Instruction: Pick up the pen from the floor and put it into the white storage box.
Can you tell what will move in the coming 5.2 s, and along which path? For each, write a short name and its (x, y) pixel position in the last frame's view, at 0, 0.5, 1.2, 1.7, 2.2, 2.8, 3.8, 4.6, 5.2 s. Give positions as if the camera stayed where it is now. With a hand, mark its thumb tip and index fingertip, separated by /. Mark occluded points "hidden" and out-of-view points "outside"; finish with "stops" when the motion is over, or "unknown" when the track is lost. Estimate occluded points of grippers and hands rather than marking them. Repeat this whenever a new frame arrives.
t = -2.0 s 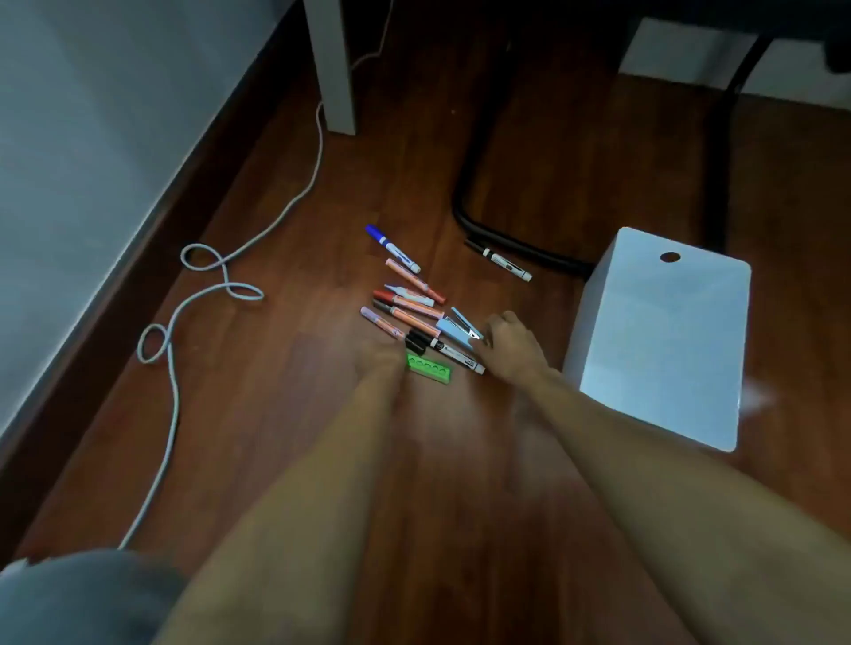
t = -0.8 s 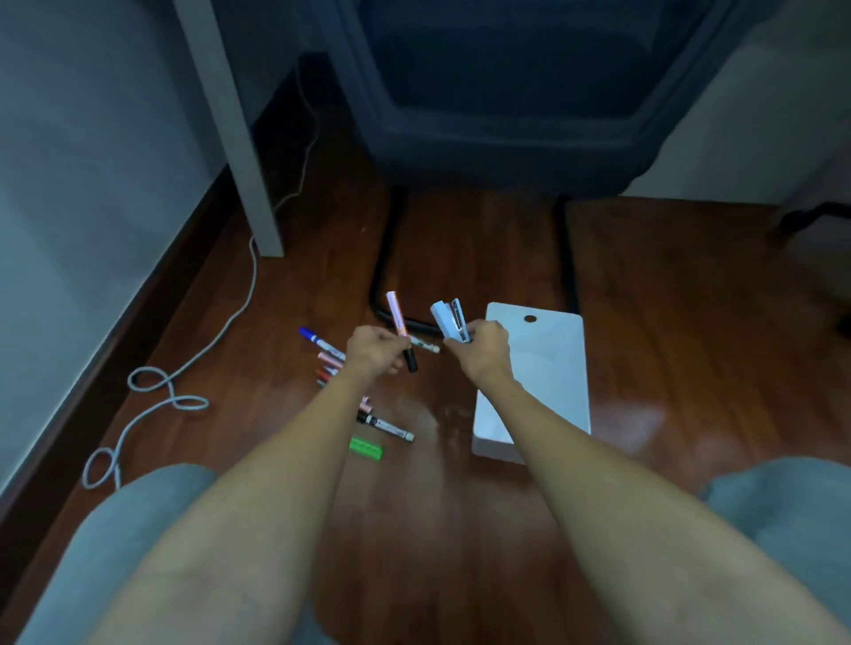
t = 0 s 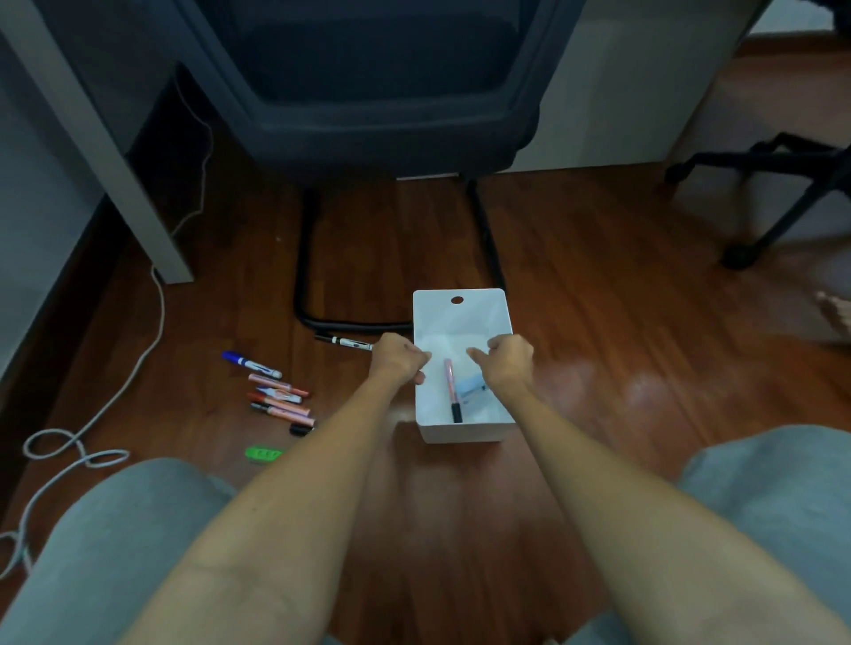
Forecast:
green ruler: (265, 453) (265, 453) (283, 457) (284, 464) (293, 375) (449, 340) (440, 378) stops
white marker with black cap: (300, 430) (300, 430) (300, 430) (316, 431) (328, 339) (474, 306) (450, 352) stops
pink marker with dark gray cap: (282, 414) (282, 414) (282, 414) (282, 414) (282, 414) (282, 414) (282, 414) (290, 413) (300, 411)
pink marker with red cap: (278, 403) (278, 403) (278, 403) (278, 403) (278, 403) (278, 403) (278, 403) (279, 399) (324, 374)
left hand: (428, 352)/(423, 361) (324, 346)/(320, 356) (295, 436)/(288, 464) (294, 449)/(284, 468) (299, 365)/(295, 372) (440, 326)/(441, 332) (266, 371)/(268, 381) (280, 407)/(276, 415) (301, 400)/(296, 408)
right hand: (469, 350)/(485, 362) (373, 330)/(387, 324) (333, 442)/(339, 426) (343, 442)/(347, 436) (346, 355)/(351, 352) (471, 326)/(486, 326) (326, 350)/(341, 347) (302, 401)/(311, 392) (341, 398)/(343, 395)

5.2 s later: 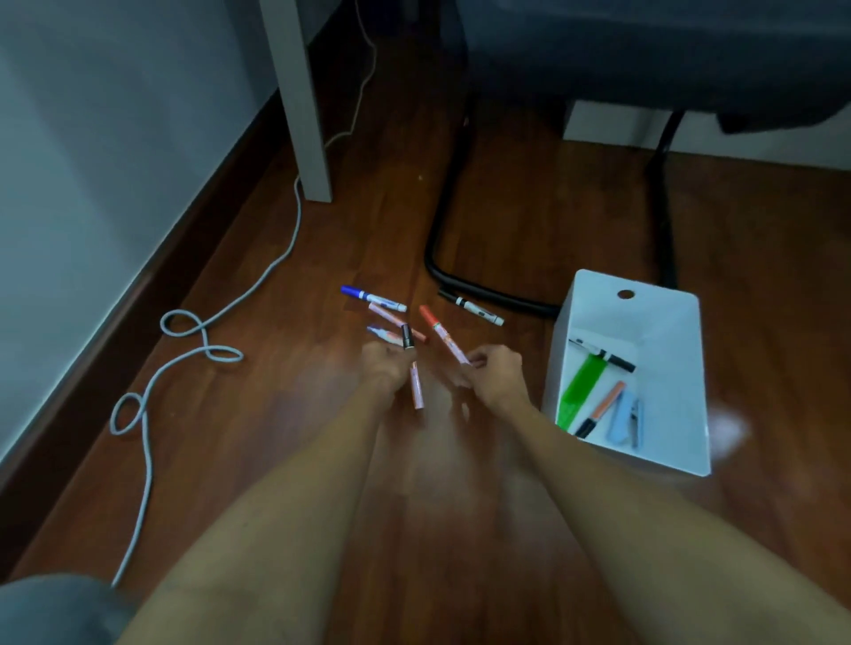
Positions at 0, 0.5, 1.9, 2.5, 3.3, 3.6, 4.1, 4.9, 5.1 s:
pink marker with dark gray cap: (412, 368) (542, 295) hidden (597, 402) stops
pink marker with red cap: (445, 336) (602, 269) (641, 390) stops
small white pen: (386, 335) (386, 335) (398, 340) (403, 357) (653, 251) (720, 372) (720, 372) hidden hidden
white marker with black cap: (472, 307) hidden (466, 305) (457, 331) (668, 260) (668, 328) (668, 328) hidden hidden
left hand: (417, 357)/(412, 365) (552, 278)/(546, 284) (397, 323)/(386, 336) (402, 347)/(397, 359) (605, 250)/(586, 255) (654, 282)/(633, 292) (579, 255)/(566, 266) (382, 315)/(372, 322) (414, 321)/(393, 341)
right hand: (463, 370)/(464, 366) (612, 310)/(615, 312) (476, 313)/(485, 307) (475, 340)/(478, 328) (659, 275)/(681, 287) (681, 341)/(699, 339) (662, 304)/(679, 315) (440, 277)/(446, 282) (419, 291)/(424, 293)

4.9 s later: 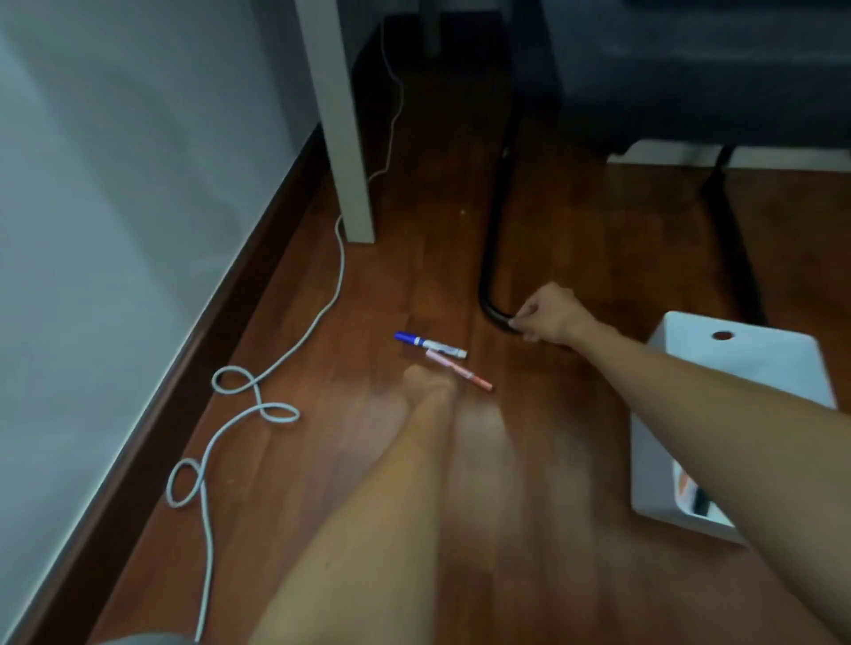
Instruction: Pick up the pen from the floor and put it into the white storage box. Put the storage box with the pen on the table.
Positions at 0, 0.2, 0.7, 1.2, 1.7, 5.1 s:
thin pink pen with red cap: (459, 370) (459, 370) (425, 368) (426, 367) (543, 293) outside
white marker with blue cap: (431, 344) (431, 344) (431, 344) (449, 348) (624, 279) outside
left hand: (451, 366)/(436, 372) (480, 368)/(455, 387) (443, 381)/(425, 389) (447, 383)/(435, 392) (565, 320)/(558, 318) unknown
right hand: (513, 323)/(519, 328) (486, 335)/(490, 336) (485, 345)/(493, 337) (474, 364)/(478, 357) (634, 324)/(636, 323) unknown

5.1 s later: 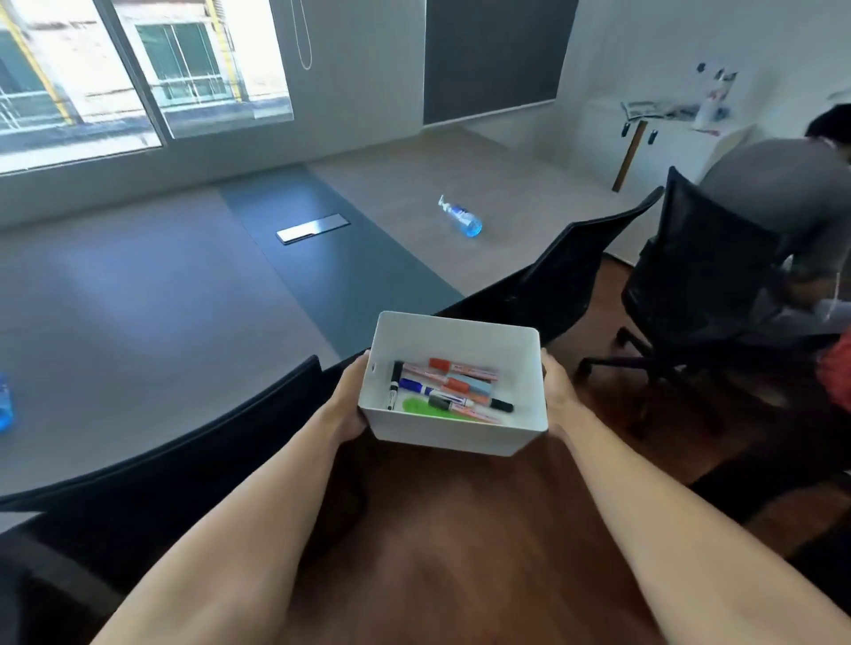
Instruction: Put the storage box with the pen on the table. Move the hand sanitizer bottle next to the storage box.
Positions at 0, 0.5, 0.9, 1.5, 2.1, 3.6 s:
white storage box: (453, 382) (350, 225) (179, 218) (136, 279) (157, 318) (147, 309)
left hand: (391, 355)/(412, 365) (259, 210)/(277, 210) (67, 201)/(89, 205) (37, 264)/(77, 272) (78, 316)/(105, 317) outside
right hand: (532, 347)/(495, 362) (418, 165)/(393, 176) (251, 163)/(224, 182) (196, 230)/(174, 253) (203, 267)/(208, 297) outside/(1, 387)

